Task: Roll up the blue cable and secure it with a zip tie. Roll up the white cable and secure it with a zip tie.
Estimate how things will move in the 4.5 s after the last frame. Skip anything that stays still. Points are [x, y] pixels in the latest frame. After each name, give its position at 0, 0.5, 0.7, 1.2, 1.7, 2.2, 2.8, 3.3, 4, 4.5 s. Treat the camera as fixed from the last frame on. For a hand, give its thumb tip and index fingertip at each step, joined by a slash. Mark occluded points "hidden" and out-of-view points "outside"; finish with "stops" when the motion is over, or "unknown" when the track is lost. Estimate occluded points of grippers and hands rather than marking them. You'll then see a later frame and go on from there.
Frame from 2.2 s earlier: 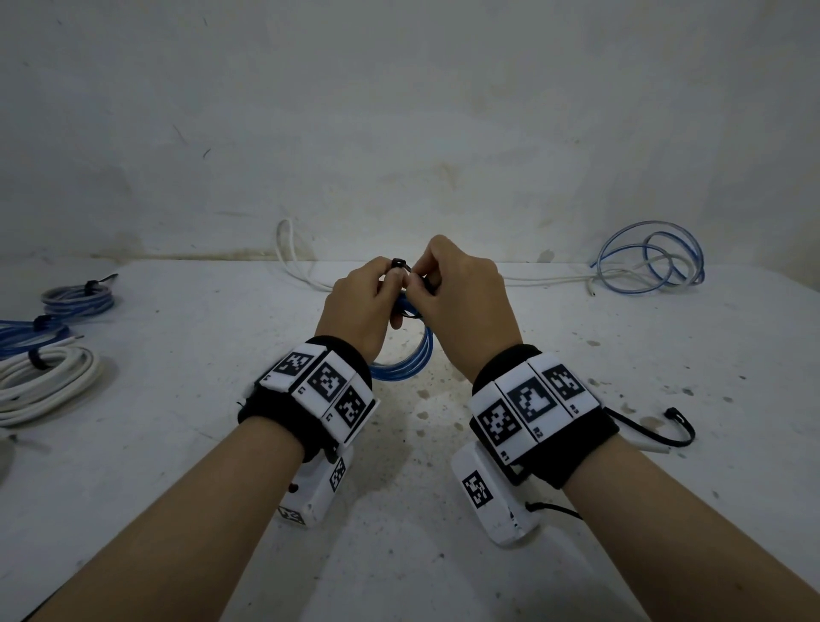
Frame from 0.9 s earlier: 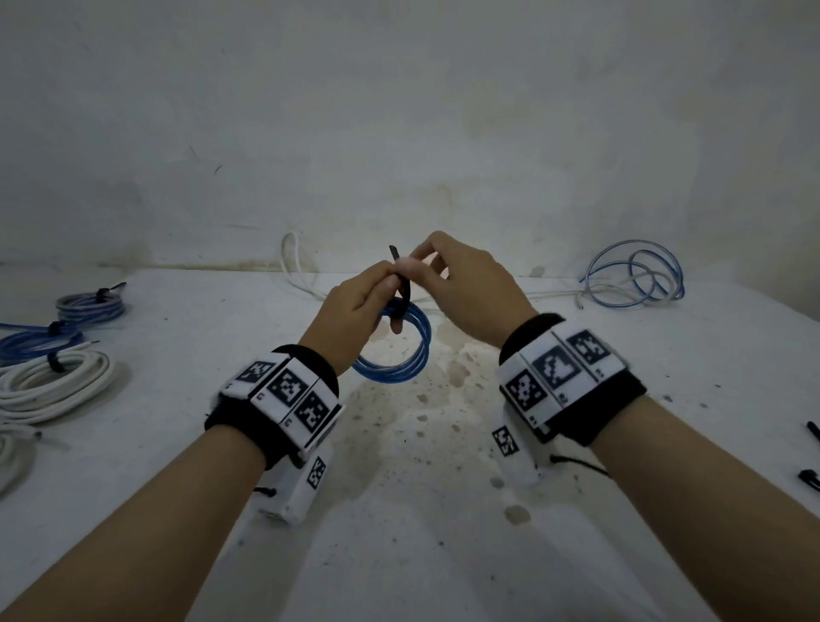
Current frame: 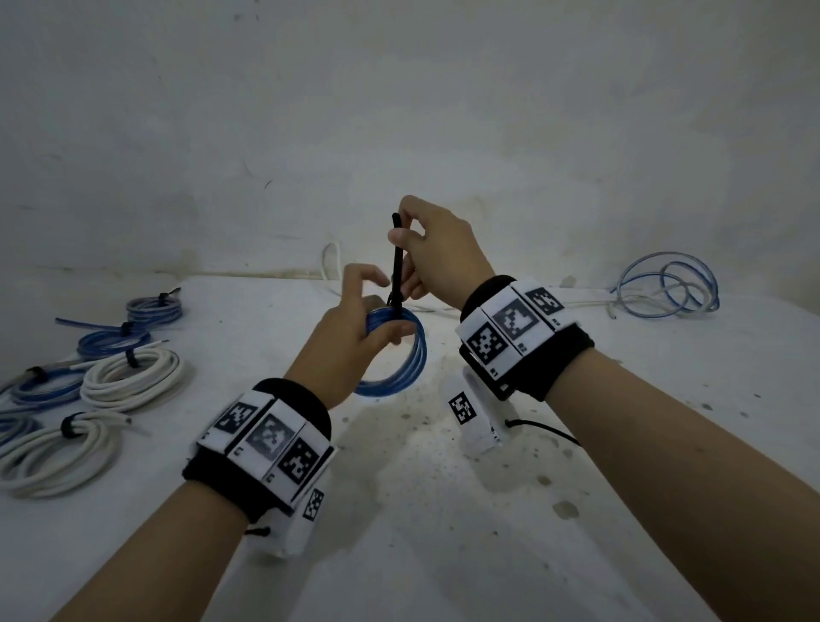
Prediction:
blue coiled cable: [392, 355] [368, 351] [340, 339] [237, 311] [189, 332] stops
black zip tie: [397, 269] [366, 269] [338, 257] [240, 281] [201, 311] stops
white cable: [333, 282] [333, 282] [333, 282] [333, 282] [333, 282] [333, 282] [333, 282] [510, 341] [455, 338] [446, 368]
left hand: [414, 315]/[389, 289] [384, 302]/[364, 288] [348, 287]/[328, 272] [188, 317]/[172, 305] [166, 375]/[177, 353] [233, 355]/[224, 339] [543, 354]/[528, 380] [450, 269]/[471, 268] [404, 280]/[424, 299] [426, 258]/[467, 322]
right hand: [399, 227]/[398, 239] [360, 232]/[361, 244] [328, 221]/[330, 243] [249, 297]/[258, 282] [206, 337]/[218, 339] [367, 324]/[381, 320] [575, 396]/[589, 389] [605, 384]/[601, 389] [535, 243]/[528, 235] [467, 293]/[436, 290]

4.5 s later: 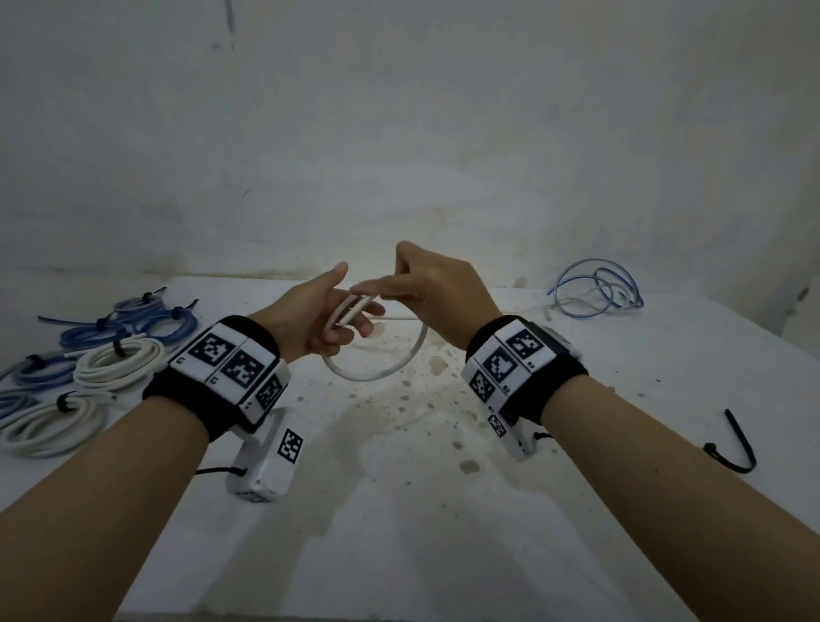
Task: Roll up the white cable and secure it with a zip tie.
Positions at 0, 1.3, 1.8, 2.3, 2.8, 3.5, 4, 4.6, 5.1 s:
white cable: [375, 353] [452, 290] [428, 180] [378, 228] [421, 221] [379, 237] [304, 265] [351, 256] [379, 253]
left hand: [351, 263]/[382, 313] [415, 235]/[428, 257] [373, 128]/[381, 128] [383, 193]/[387, 209] [382, 285]/[352, 304] [359, 210]/[371, 223] [165, 168]/[173, 173] [339, 250]/[361, 311] [347, 220]/[359, 237]
right hand: [382, 291]/[357, 289] [430, 256]/[405, 226] [435, 255]/[428, 257] [413, 276]/[404, 267] [467, 183]/[510, 198] [368, 271]/[364, 250] [399, 298]/[420, 300] [406, 213]/[405, 221] [443, 235]/[450, 253]

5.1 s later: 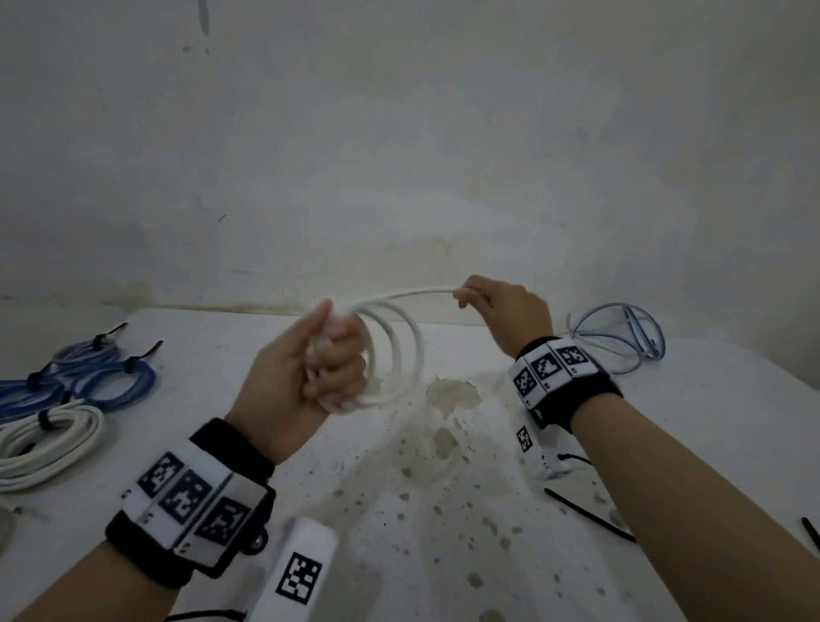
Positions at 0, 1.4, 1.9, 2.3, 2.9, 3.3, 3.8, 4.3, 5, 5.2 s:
white cable: [378, 349] [413, 275] [389, 326] [471, 366] [344, 225] [372, 333] [434, 355] [329, 323] [403, 422] [394, 424]
left hand: [335, 289]/[351, 320] [354, 217]/[386, 261] [425, 306]/[434, 333] [467, 297]/[478, 357] [374, 174]/[381, 210] [423, 314]/[402, 367] [422, 292]/[416, 319] [371, 285]/[384, 330] [415, 371]/[404, 393] [384, 362]/[393, 385]
right hand: [456, 287]/[463, 306] [474, 317]/[452, 317] [455, 389]/[439, 388] [480, 310]/[479, 322] [455, 330]/[447, 332] [430, 326]/[438, 318] [462, 304]/[463, 319] [390, 452]/[405, 458] [394, 346]/[373, 348] [385, 371]/[363, 351]

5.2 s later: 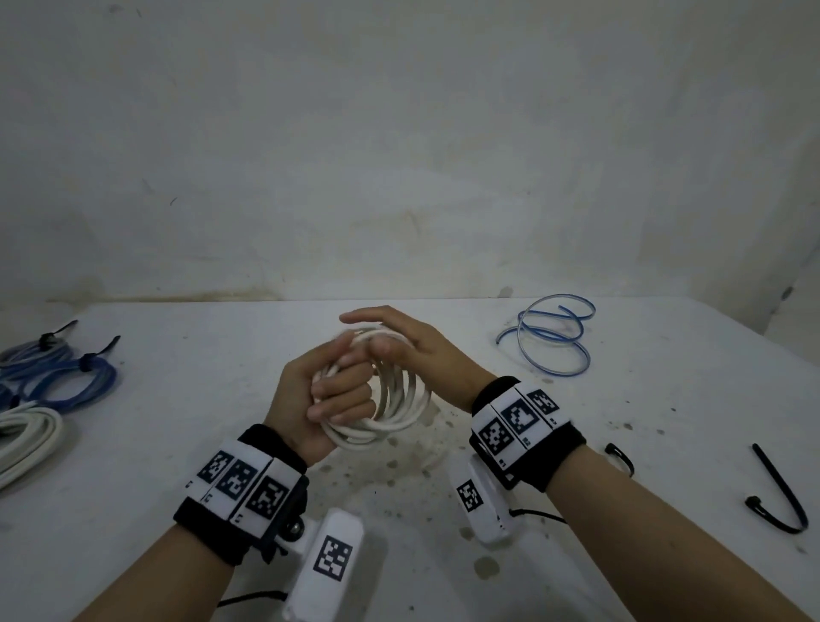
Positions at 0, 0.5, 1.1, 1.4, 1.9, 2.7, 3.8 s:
white cable: [378, 391] [370, 410] [400, 370] [426, 371] [482, 383] [466, 396] [468, 411]
black zip tie: [620, 458] [620, 458] [620, 458] [620, 458] [588, 418] [481, 331] [482, 344]
left hand: [363, 332]/[374, 352] [356, 378]/[351, 386] [380, 295]/[395, 336] [415, 308]/[403, 340] [472, 316]/[470, 352] [436, 314]/[445, 312] [461, 326]/[472, 339]
right hand: [365, 340]/[340, 323] [375, 363]/[367, 350] [412, 330]/[407, 309] [489, 401]/[499, 385] [554, 406]/[557, 399] [476, 356]/[489, 359] [476, 333]/[476, 336]

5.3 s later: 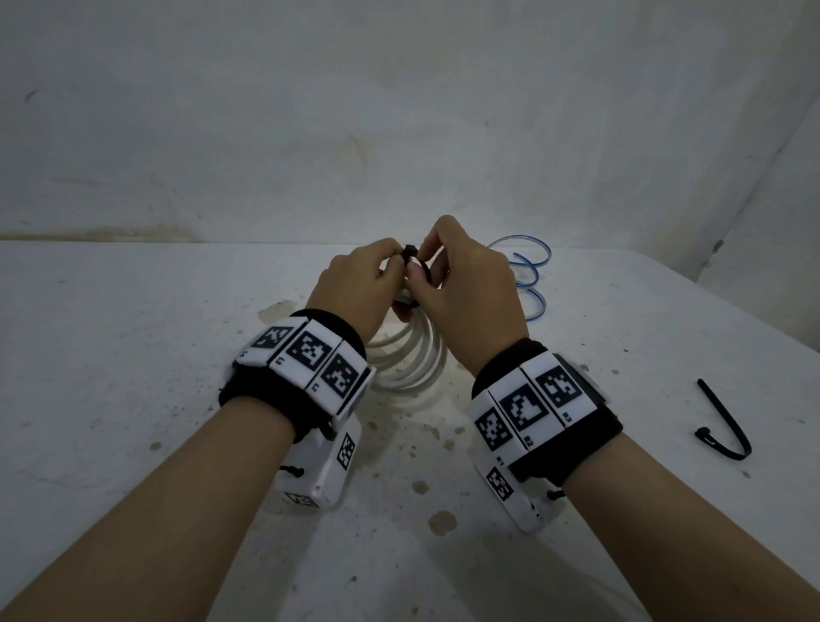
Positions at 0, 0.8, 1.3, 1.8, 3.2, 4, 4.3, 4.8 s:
white cable: [405, 349] [410, 352] [411, 345] [345, 365] outside outside outside outside
black zip tie: [413, 260] [410, 257] [415, 248] [363, 237] outside [2, 216] outside [6, 249]
left hand: [402, 252]/[416, 271] [400, 253]/[418, 271] [406, 241]/[425, 266] [362, 248]/[350, 293] outside outside outside outside
right hand: [410, 260]/[422, 264] [414, 258]/[422, 263] [408, 238]/[430, 256] [350, 189]/[370, 215] outside [37, 235]/[31, 210] outside outside

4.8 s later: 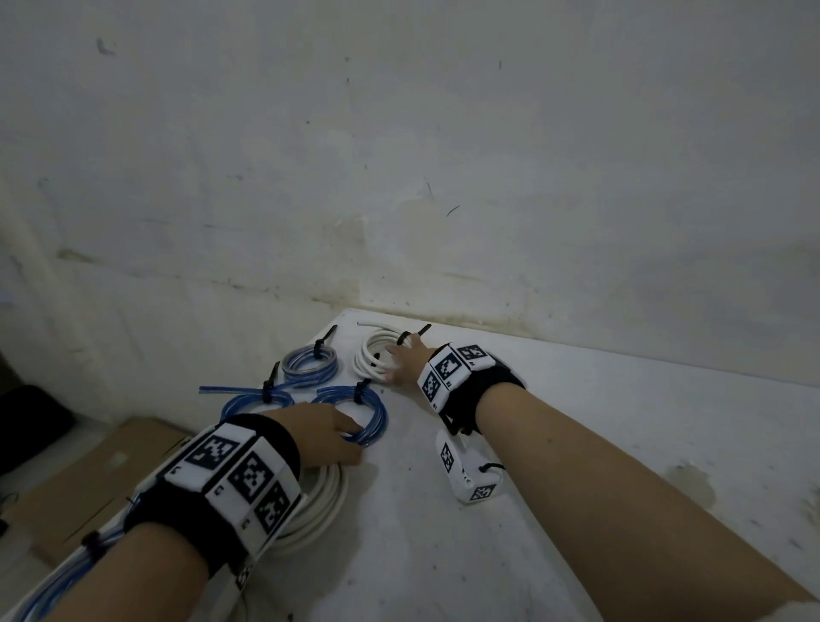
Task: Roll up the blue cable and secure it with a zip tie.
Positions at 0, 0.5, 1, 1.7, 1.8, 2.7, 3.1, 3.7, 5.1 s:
thin light blue cable: outside outside outside outside outside outside [814, 462] [808, 534] outside
left hand: [365, 446]/[371, 426] [419, 428]/[403, 389] outside outside outside [779, 331]/outside [791, 371]/outside outside outside
right hand: [388, 377]/[394, 346] [557, 395]/[538, 351] outside outside outside outside outside outside outside

